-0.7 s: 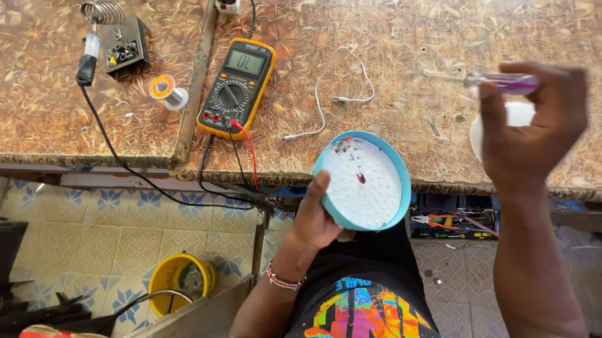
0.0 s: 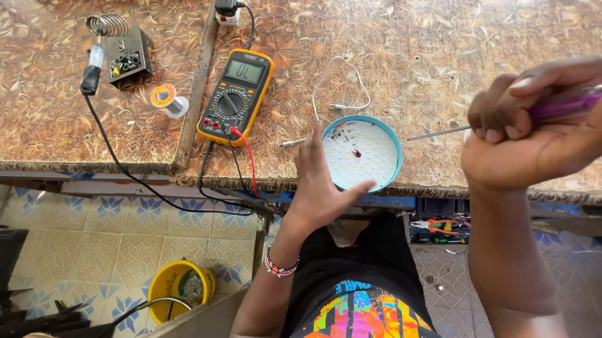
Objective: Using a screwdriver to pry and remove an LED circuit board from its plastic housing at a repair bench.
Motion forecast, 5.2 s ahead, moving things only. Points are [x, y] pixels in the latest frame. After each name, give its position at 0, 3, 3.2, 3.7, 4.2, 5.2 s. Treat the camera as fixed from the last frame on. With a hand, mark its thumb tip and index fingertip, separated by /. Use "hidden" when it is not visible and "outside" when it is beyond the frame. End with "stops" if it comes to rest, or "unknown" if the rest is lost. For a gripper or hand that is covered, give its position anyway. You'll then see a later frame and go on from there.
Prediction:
purple-handled screwdriver: [522, 115] hidden [508, 128] [468, 70] [460, 65] [445, 63]
round blue lamp housing with LED board: [360, 154] [377, 151] stops
left hand: [371, 183]/[318, 124] [384, 202]/[334, 128] [386, 199]/[335, 131] [388, 199]/[340, 133] stops
right hand: outside/[523, 117] [571, 148]/[559, 177] [562, 97]/[545, 113] [548, 16]/[475, 33] outside/[483, 9] outside/[497, 2]

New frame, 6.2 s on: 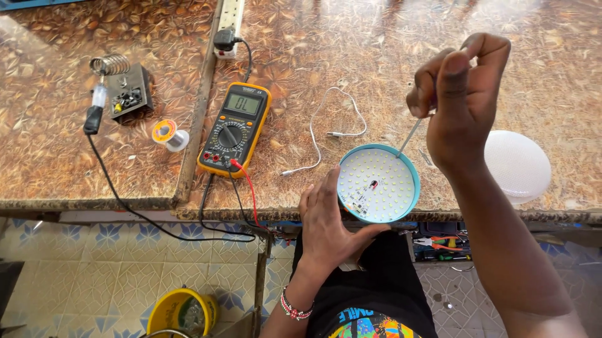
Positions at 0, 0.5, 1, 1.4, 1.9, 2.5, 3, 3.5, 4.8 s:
purple-handled screwdriver: [430, 107] [427, 107] [432, 107] [438, 108] [429, 100] [437, 101] [444, 103] [434, 98] [438, 104]
right hand: [457, 58]/[459, 62] [456, 55]/[456, 58] [481, 48]/[441, 66] [446, 59]/[420, 80] [432, 35]/[411, 36] [456, 36]/[452, 34] [462, 32]/[437, 45] [443, 32]/[415, 45] [490, 43]/[451, 67]

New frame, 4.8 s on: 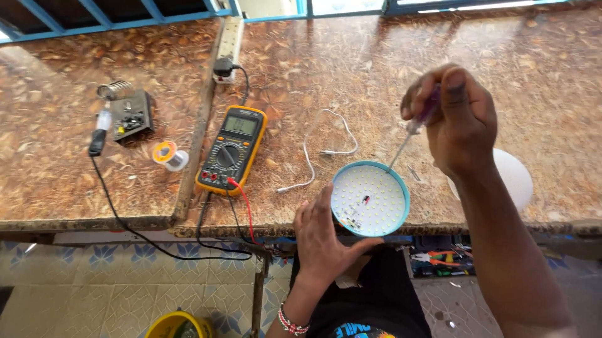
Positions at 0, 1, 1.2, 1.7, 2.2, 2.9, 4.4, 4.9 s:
purple-handled screwdriver: [415, 126] [436, 131] [430, 132] [424, 138] [408, 121] [399, 137] [350, 158] [342, 155]
left hand: [380, 242]/[329, 185] [382, 242]/[332, 186] [382, 242]/[332, 186] [380, 231]/[343, 167] [399, 154]/[404, 147] [393, 168]/[390, 164] [312, 125]/[320, 130] [342, 154]/[359, 134]
right hand: [454, 75]/[425, 94] [464, 88]/[443, 93] [470, 87]/[421, 102] [470, 93]/[426, 98] [407, 135]/[407, 128] [392, 149]/[396, 147] [339, 176]/[335, 171] [335, 183]/[329, 177]

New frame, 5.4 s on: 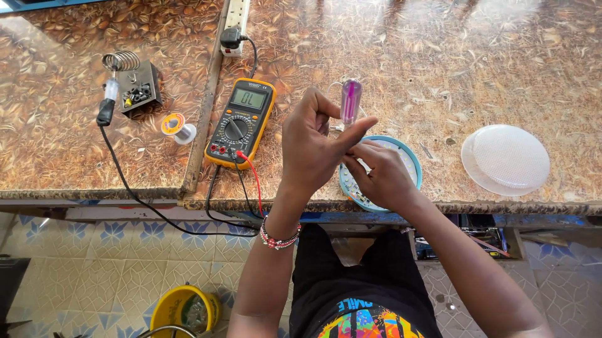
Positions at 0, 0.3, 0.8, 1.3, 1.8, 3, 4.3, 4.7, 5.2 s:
purple-handled screwdriver: [348, 122] [348, 119] [348, 128] [357, 120] [355, 127] [374, 130] [424, 127] [478, 145] [499, 163]
left hand: [369, 119]/[336, 116] [372, 122]/[358, 117] [384, 141]/[364, 119] [366, 137]/[357, 134] [370, 140]/[355, 133] [349, 180]/[337, 160] [317, 171]/[326, 179] [313, 167]/[311, 188] [355, 160]/[338, 157]
right hand: [344, 156]/[340, 154] [344, 158]/[341, 156] [343, 160]/[360, 170] [339, 156]/[350, 160] [348, 153]/[350, 158] [347, 149]/[341, 148] [390, 136]/[379, 147] [483, 114]/[465, 113] [600, 146]/[491, 149]

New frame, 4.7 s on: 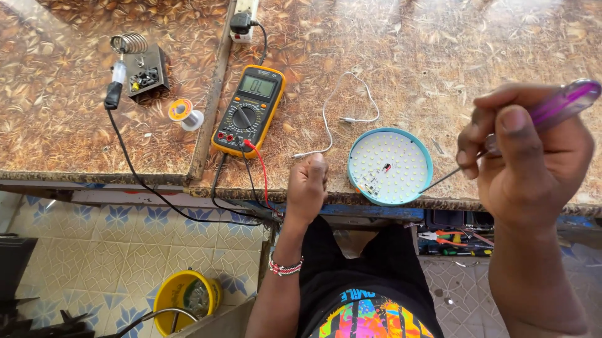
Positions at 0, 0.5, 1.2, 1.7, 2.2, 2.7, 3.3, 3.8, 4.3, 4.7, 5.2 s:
purple-handled screwdriver: [499, 143] [522, 162] [503, 207] [486, 200] [484, 218] [485, 196] [476, 144] [452, 139] [454, 138] stops
round blue lamp housing with LED board: [390, 167] [394, 169] [392, 172] [390, 170] [390, 169] [391, 168] [384, 154] stops
left hand: [321, 159]/[318, 181] [366, 154]/[347, 150] [354, 167]/[351, 157] [353, 167]/[351, 160] [353, 164]/[351, 158] [354, 158]/[353, 158] [347, 151]/[345, 152] [348, 149]/[344, 149] [350, 149]/[344, 146] [347, 148]/[347, 148] [346, 149]/[347, 150]
right hand: [508, 110]/[486, 108] outside/[514, 148] [595, 199]/[495, 225] [565, 189]/[481, 216] [564, 218]/[475, 247] [547, 189]/[484, 226] [515, 113]/[477, 130] [484, 110]/[448, 117] [496, 124]/[473, 143] [485, 142]/[445, 157] [479, 138]/[453, 119]

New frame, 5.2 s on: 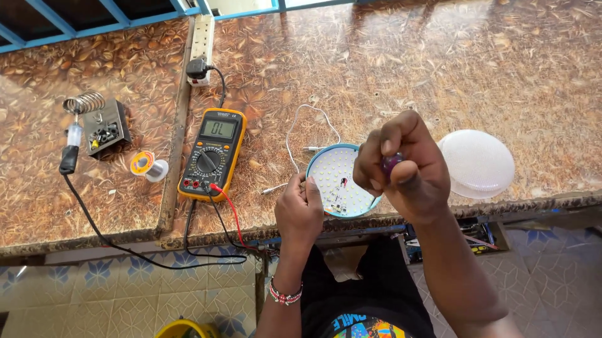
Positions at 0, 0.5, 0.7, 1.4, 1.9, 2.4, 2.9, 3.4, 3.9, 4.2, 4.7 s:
purple-handled screwdriver: [388, 169] [400, 182] [396, 171] [391, 187] [403, 187] [401, 186] [412, 188] [394, 187] [409, 190] [414, 185] [443, 185]
left hand: [308, 180]/[311, 179] [309, 180]/[313, 179] [307, 180]/[306, 173] [377, 207]/[387, 199] [381, 203]/[389, 196] [386, 207]/[375, 206] [383, 210]/[393, 205] [380, 208]/[377, 202] [371, 209]/[372, 195] [366, 208]/[373, 204] [366, 205]/[371, 202]
right hand: [406, 172]/[386, 153] [426, 154]/[380, 185] [410, 164]/[397, 154] [435, 160]/[404, 149] [477, 151]/[412, 141] [435, 169]/[427, 150] [457, 151]/[420, 158] [381, 200]/[379, 186] [391, 201]/[376, 189] [387, 197]/[382, 181] [413, 195]/[404, 171]

